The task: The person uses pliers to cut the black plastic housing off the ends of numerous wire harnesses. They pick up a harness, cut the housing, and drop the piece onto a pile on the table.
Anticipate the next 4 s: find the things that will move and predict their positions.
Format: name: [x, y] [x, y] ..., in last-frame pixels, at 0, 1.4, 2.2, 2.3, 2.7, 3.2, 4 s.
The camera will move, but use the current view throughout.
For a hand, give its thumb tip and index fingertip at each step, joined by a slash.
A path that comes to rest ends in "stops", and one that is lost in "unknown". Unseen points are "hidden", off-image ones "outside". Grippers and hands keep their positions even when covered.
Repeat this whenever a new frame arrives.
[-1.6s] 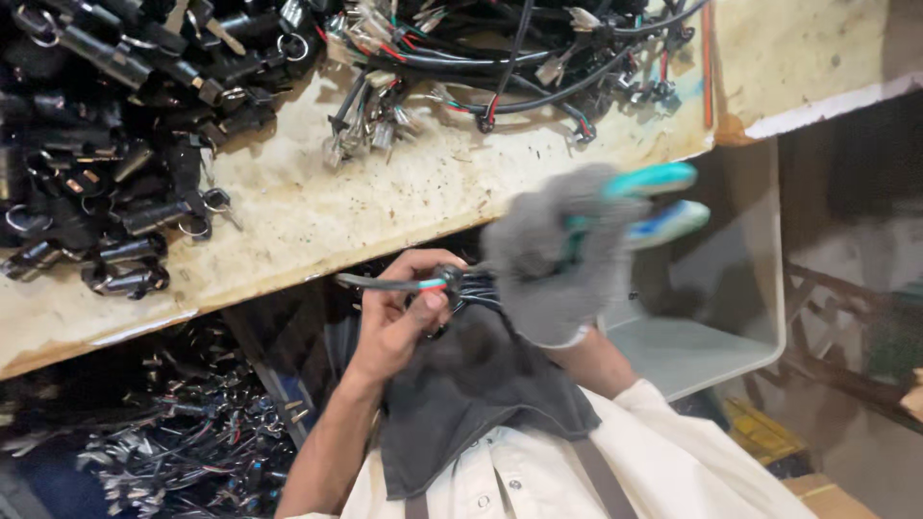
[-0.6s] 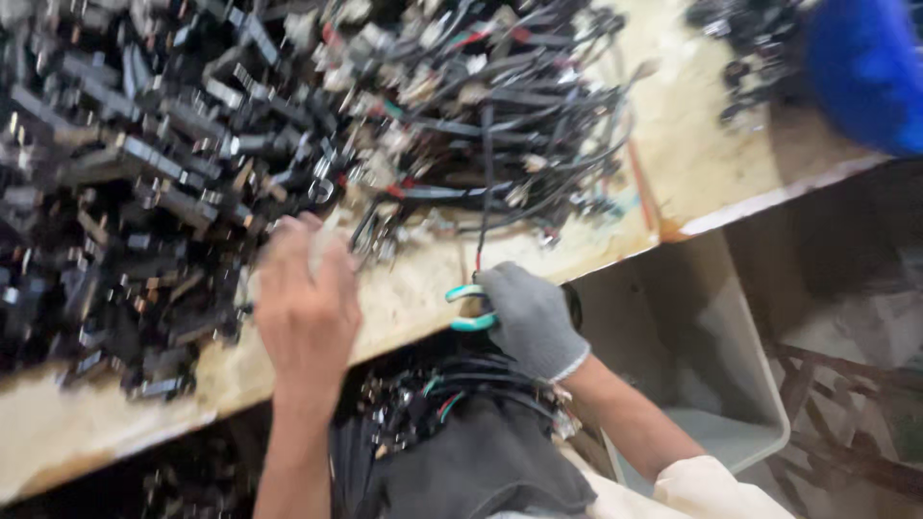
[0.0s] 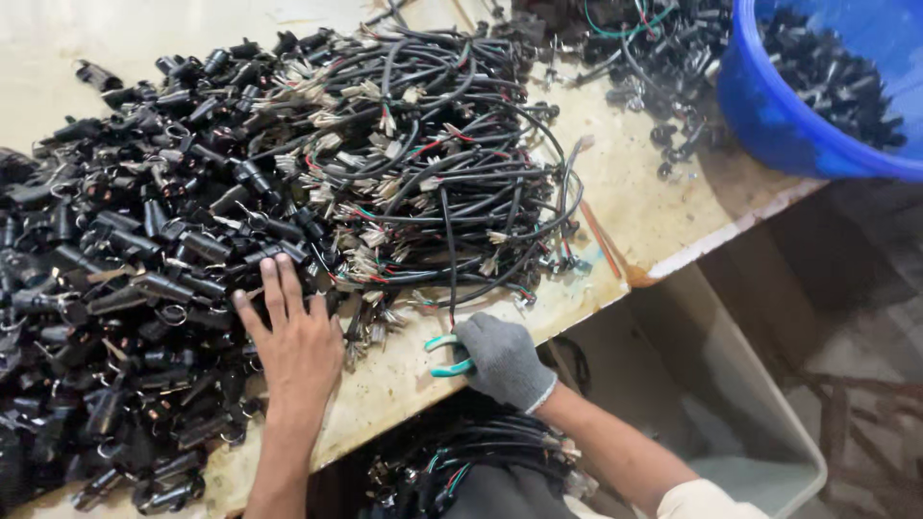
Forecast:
teal-handled pliers: [454, 355] [510, 342] [459, 280] [446, 280] [392, 369] [428, 372] [454, 344]
black wire harness: [450, 252] [442, 322] [409, 422] [433, 417] hidden hidden hidden
black lock cylinder: hidden [425, 417] [423, 449] [423, 452] [422, 464] hidden hidden
black wire harness: hidden hidden hidden hidden [356, 334] [328, 334] [363, 339]
left hand: [334, 319]/[314, 304] [437, 417]/[435, 399] [443, 478]/[445, 471] [456, 471]/[452, 464] [444, 495]/[450, 478] [264, 400]/[239, 378] [364, 444]/[332, 423]
right hand: [463, 357]/[464, 337] [475, 351]/[474, 348] [471, 269]/[460, 243] [461, 266]/[451, 247] [391, 347]/[389, 338] [425, 360]/[407, 340] [457, 340]/[455, 322]

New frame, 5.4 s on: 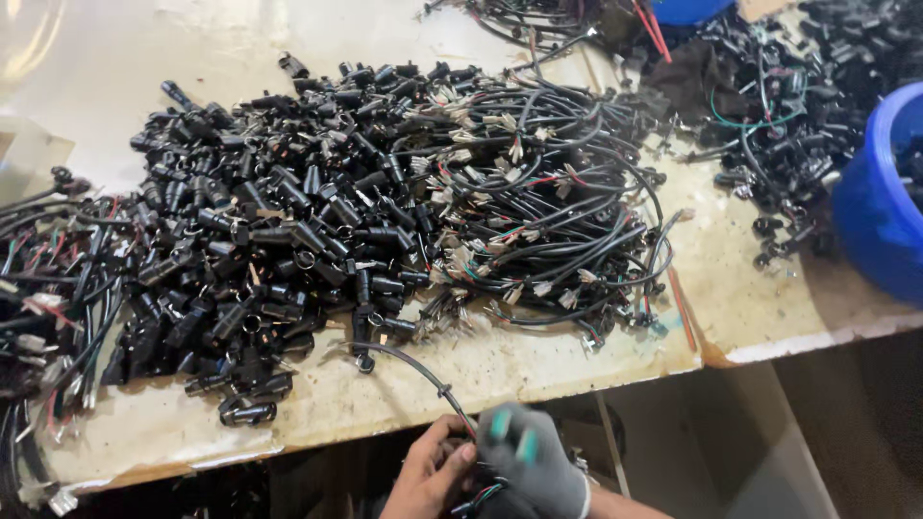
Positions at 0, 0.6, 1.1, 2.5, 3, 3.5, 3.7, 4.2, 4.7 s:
teal-handled pliers: [512, 437] [601, 374] [564, 330] hidden hidden [477, 363] [480, 356] [627, 349] [578, 325]
black wire harness: [418, 369] [435, 384] hidden hidden hidden hidden hidden hidden hidden
black lock cylinder: [459, 450] [487, 461] hidden hidden hidden hidden hidden hidden hidden
left hand: [474, 446]/[478, 434] [500, 466]/[491, 411] [458, 474]/[468, 450] unknown
right hand: [478, 441]/[482, 435] [556, 400]/[563, 396] [573, 328]/[577, 313] unknown

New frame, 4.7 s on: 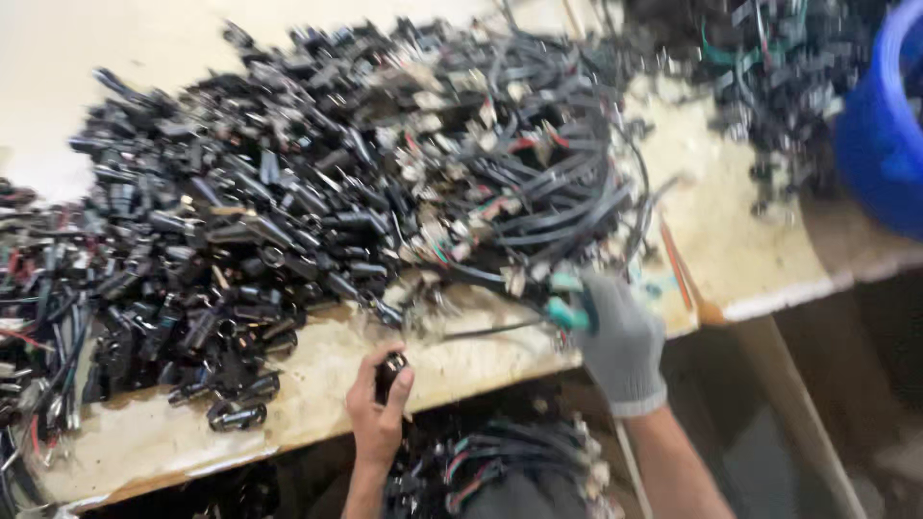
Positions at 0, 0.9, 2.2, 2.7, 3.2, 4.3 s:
teal-handled pliers: [568, 300] [518, 367] [477, 442] [521, 401] [566, 359] [570, 342]
black wire harness: [490, 330] [450, 345] [382, 390] hidden hidden hidden
black lock cylinder: [388, 375] [370, 353] hidden hidden hidden hidden
left hand: [408, 370]/[398, 349] [381, 343]/[378, 327] [475, 397]/[483, 377] unknown
right hand: [569, 300]/[573, 277] [535, 355]/[534, 344] [475, 438]/[467, 423] unknown

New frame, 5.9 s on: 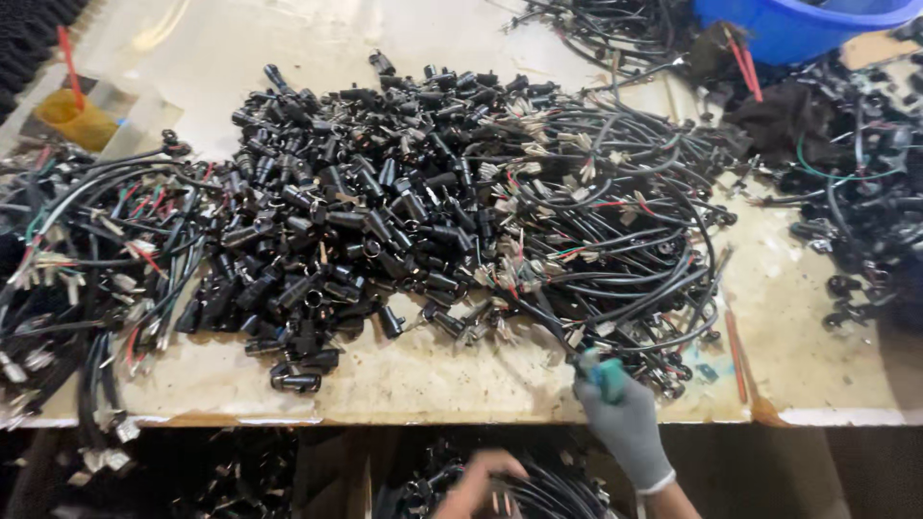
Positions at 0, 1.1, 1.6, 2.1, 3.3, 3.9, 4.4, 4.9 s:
teal-handled pliers: [603, 375] [575, 435] [647, 399] [649, 367] [521, 310] [604, 374] [612, 384] [622, 399]
black wire harness: [548, 323] [437, 453] [482, 492] hidden hidden hidden hidden hidden
black lock cylinder: [500, 490] [503, 449] [511, 464] hidden hidden hidden hidden hidden
black lock cylinder: hidden hidden hidden hidden hidden hidden [404, 348] [437, 386]
left hand: [521, 512]/[517, 471] [521, 461]/[523, 442] [530, 463]/[530, 452] [433, 501]/[443, 481] [411, 347]/[398, 319] [418, 365]/[433, 331] [426, 365]/[411, 339] [457, 382]/[456, 382]
right hand: [582, 383]/[584, 385] [538, 444]/[535, 435] [607, 418]/[597, 408] [647, 384]/[644, 332] [529, 316]/[528, 284] [603, 378]/[608, 350] [603, 369]/[610, 354] [625, 395]/[631, 369]

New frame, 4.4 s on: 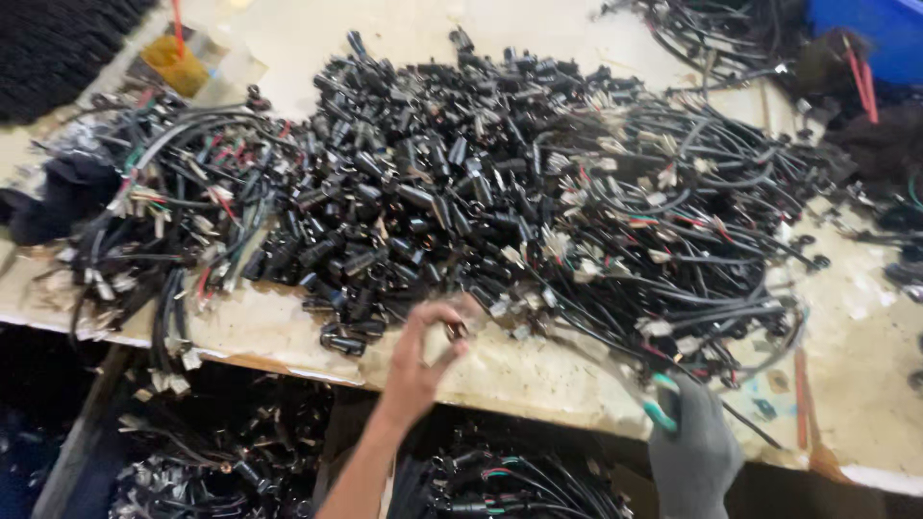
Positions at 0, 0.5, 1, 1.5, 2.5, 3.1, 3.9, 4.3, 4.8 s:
teal-handled pliers: [662, 401] [667, 419] [644, 384] [619, 403] [635, 389] [605, 402] [618, 434] [614, 410] [630, 410]
black wire harness: hidden hidden hidden hidden [611, 307] [588, 316] [580, 325] [600, 317] [585, 325]
black lock cylinder: [453, 329] [477, 371] [482, 377] [470, 379] [477, 387] [490, 387] [540, 429] [543, 434] [533, 417]
left hand: [473, 349]/[461, 321] [498, 371]/[496, 371] [504, 380]/[501, 376] [488, 380]/[488, 376] [502, 388]/[497, 381] [513, 387]/[512, 380] [557, 435]/[554, 410] [562, 437]/[556, 410] [558, 423]/[550, 403]
right hand: [654, 384]/[664, 370] [671, 415]/[682, 389] [655, 385]/[667, 358] [625, 399]/[642, 379] [633, 352]/[636, 330] [596, 403]/[610, 383] [573, 419]/[581, 407] [602, 409]/[610, 383] [621, 414]/[641, 393]

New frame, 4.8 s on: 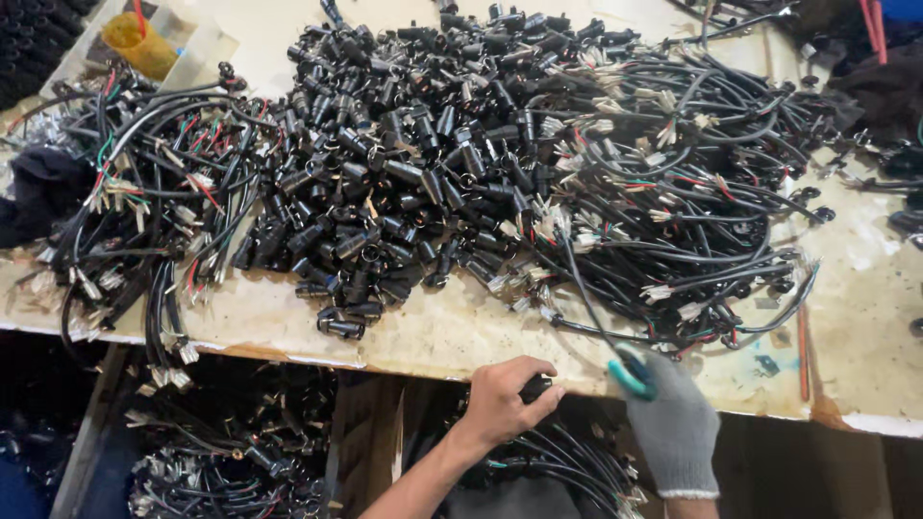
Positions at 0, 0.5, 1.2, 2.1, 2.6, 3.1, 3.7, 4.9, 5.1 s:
teal-handled pliers: [632, 375] [646, 394] [610, 411] [665, 350] [604, 252] [507, 314] [687, 389] [574, 382] [622, 345]
black wire harness: [584, 293] [613, 308] [503, 389] hidden hidden hidden hidden hidden hidden
black lock cylinder: [535, 388] [541, 415] [533, 425] hidden hidden hidden hidden hidden hidden
black wire harness: hidden hidden hidden hidden hidden hidden [639, 310] [529, 295] [547, 276]
left hand: [561, 392]/[551, 374] [546, 405]/[561, 402] [546, 420]/[549, 416] [506, 458]/[526, 430] [401, 268]/[372, 239] [408, 286]/[390, 264] [425, 301]/[425, 284] [456, 334]/[454, 309] [449, 331]/[446, 314]
right hand: [623, 380]/[642, 357] [606, 400]/[603, 382] [567, 425]/[562, 414] [674, 350]/[670, 320] [621, 250]/[630, 234] [512, 325]/[522, 294] [687, 374]/[695, 352] [590, 380]/[586, 359] [606, 359]/[604, 338]

